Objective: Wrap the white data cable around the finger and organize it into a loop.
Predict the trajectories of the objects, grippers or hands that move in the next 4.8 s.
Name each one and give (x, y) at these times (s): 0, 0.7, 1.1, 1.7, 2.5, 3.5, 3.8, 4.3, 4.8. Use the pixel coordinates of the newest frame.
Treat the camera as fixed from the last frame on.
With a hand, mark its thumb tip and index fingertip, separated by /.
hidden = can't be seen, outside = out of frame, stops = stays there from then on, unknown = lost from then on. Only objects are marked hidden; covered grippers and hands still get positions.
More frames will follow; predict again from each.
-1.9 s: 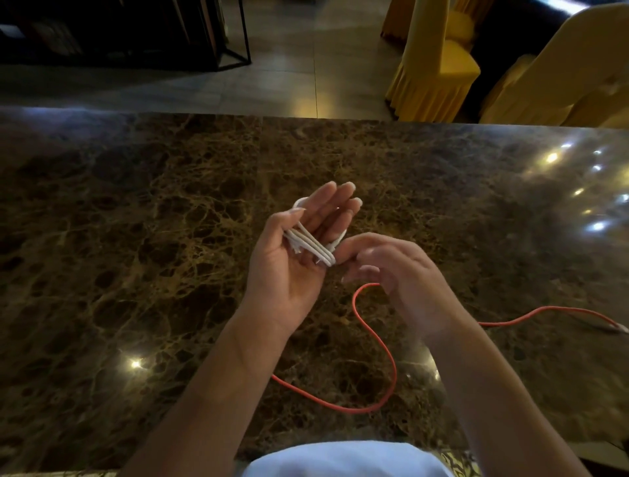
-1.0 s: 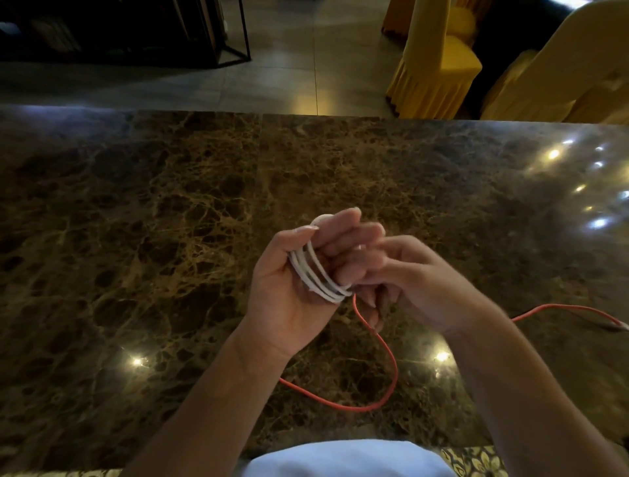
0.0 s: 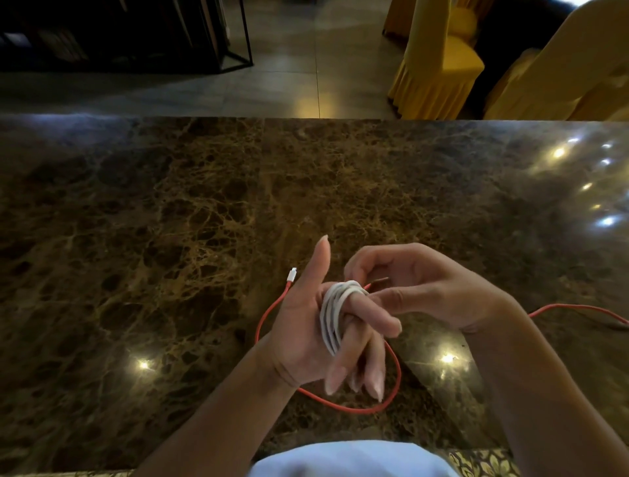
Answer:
white data cable: (332, 313) (344, 310) (366, 307) (365, 302) (353, 282) (335, 268) (334, 260) (354, 269) (339, 272)
left hand: (338, 248)/(420, 343) (371, 251)/(395, 340) (366, 252)/(373, 296) (349, 277)/(360, 279) (332, 262)/(344, 264) (305, 247)/(327, 260) (297, 239)/(322, 251) (328, 259)/(353, 265) (312, 259)/(329, 267)
right hand: (364, 301)/(348, 287) (374, 304)/(365, 296) (369, 286)/(357, 280) (375, 278)/(364, 279) (352, 298)/(350, 292) (381, 261)/(373, 272) (375, 302)/(362, 302) (342, 277)/(357, 276) (350, 299)/(342, 297)

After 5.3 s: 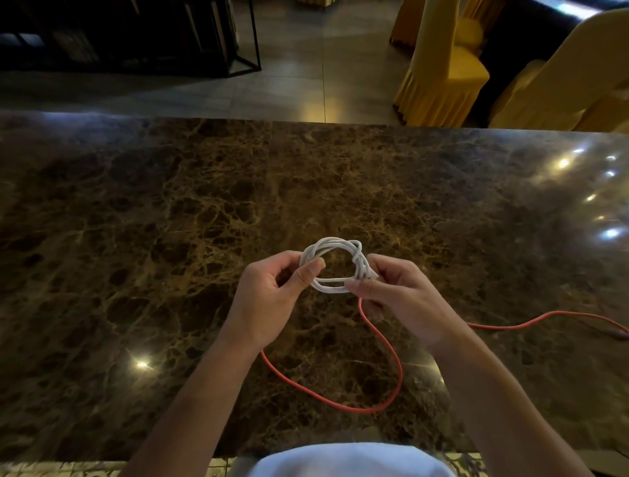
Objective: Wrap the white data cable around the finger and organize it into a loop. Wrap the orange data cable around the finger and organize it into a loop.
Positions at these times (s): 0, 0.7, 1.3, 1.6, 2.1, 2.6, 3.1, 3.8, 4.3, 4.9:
white data cable: (334, 265) (303, 276) (217, 307) (133, 302) (64, 301) stops
orange data cable: (380, 335) (380, 335) (380, 335) (380, 335) (380, 335) (380, 335) (380, 335) (380, 335) (394, 364) (429, 343)
left hand: (317, 261)/(322, 266) (282, 283)/(292, 277) (196, 313)/(202, 312) (110, 309)/(125, 319) (39, 313)/(35, 317) (38, 316)/(25, 308) (14, 318)/(11, 309) (172, 301)/(183, 292) (302, 298)/(295, 270) (335, 283)/(328, 256)
right hand: (345, 284)/(366, 294) (323, 282)/(318, 278) (238, 296)/(239, 278) (154, 290)/(153, 270) (82, 288)/(85, 272) (67, 283)/(83, 266) (66, 272)/(89, 261) (290, 266)/(300, 249) (368, 307)/(371, 294) (318, 400)/(308, 355)

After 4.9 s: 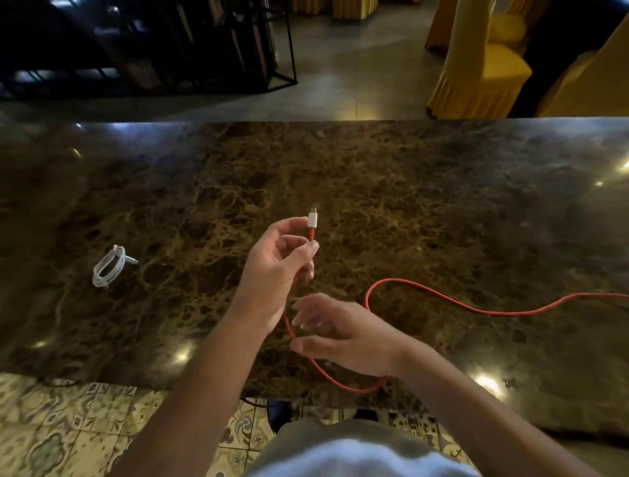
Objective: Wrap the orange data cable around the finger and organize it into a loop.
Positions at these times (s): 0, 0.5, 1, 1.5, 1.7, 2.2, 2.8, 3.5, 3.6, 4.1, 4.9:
orange data cable: (378, 283) (377, 283) (363, 288) (405, 288) (418, 285) (315, 325) (403, 250) (409, 235) (415, 232) (392, 233) (365, 233)
left hand: (314, 243)/(309, 221) (304, 244)/(302, 225) (374, 281)/(395, 332) (421, 322)/(415, 277) (400, 307)/(382, 318) (350, 221)/(367, 233) (430, 302)/(433, 342) (371, 296)/(384, 308) (368, 295)/(363, 294) (362, 292)/(370, 289) (466, 378)/(483, 351)
right hand: (293, 340)/(292, 309) (327, 322)/(330, 329) (405, 230)/(393, 225) (427, 213)/(420, 211) (480, 191)/(477, 185) (440, 229)/(423, 250) (435, 178)/(412, 174) (344, 290)/(353, 279) (354, 285)/(367, 278) (407, 246)/(421, 250) (366, 244)/(372, 242)

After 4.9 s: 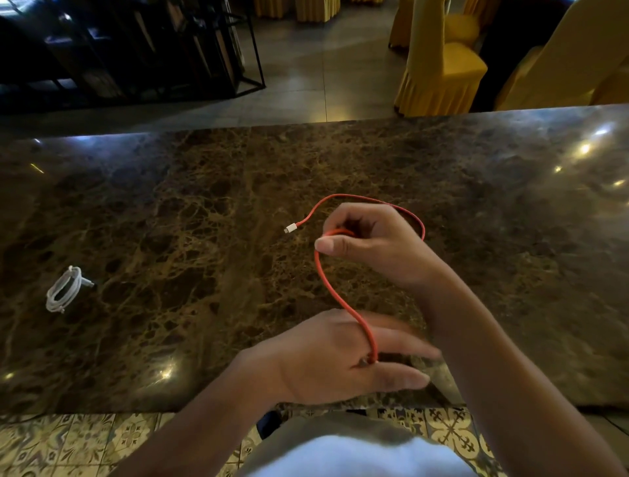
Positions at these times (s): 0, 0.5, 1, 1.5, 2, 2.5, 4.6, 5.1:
orange data cable: (334, 233) (345, 228) (347, 240) (405, 211) (358, 262) (336, 281) hidden hidden
left hand: (417, 368)/(434, 341) (360, 277)/(370, 252) (287, 217)/(319, 202) (329, 238)/(363, 267) (359, 275)/(384, 288) (363, 303)/(367, 296) unknown
right hand: (317, 245)/(323, 243) (343, 248)/(340, 263) (307, 304)/(317, 325) (332, 273)/(330, 287) (342, 271)/(344, 283) (330, 291)/(334, 299) unknown

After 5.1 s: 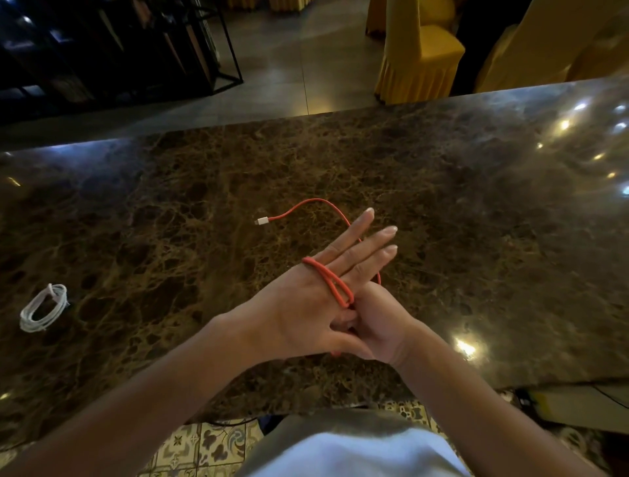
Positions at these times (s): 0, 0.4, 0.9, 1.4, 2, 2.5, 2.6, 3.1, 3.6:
orange data cable: hidden (302, 261) (309, 307) (339, 334) (284, 263) (300, 275) (312, 281) (299, 268) (312, 277)

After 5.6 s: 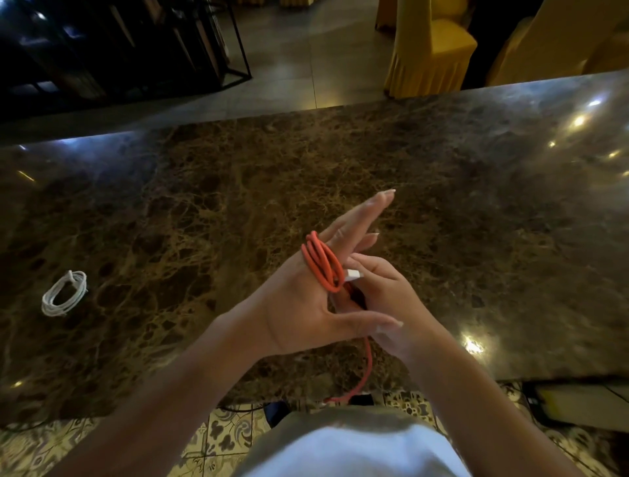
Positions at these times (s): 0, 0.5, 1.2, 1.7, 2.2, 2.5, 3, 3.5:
orange data cable: hidden (338, 247) (313, 241) (307, 252) (293, 265) (338, 302) (357, 327) (352, 290)

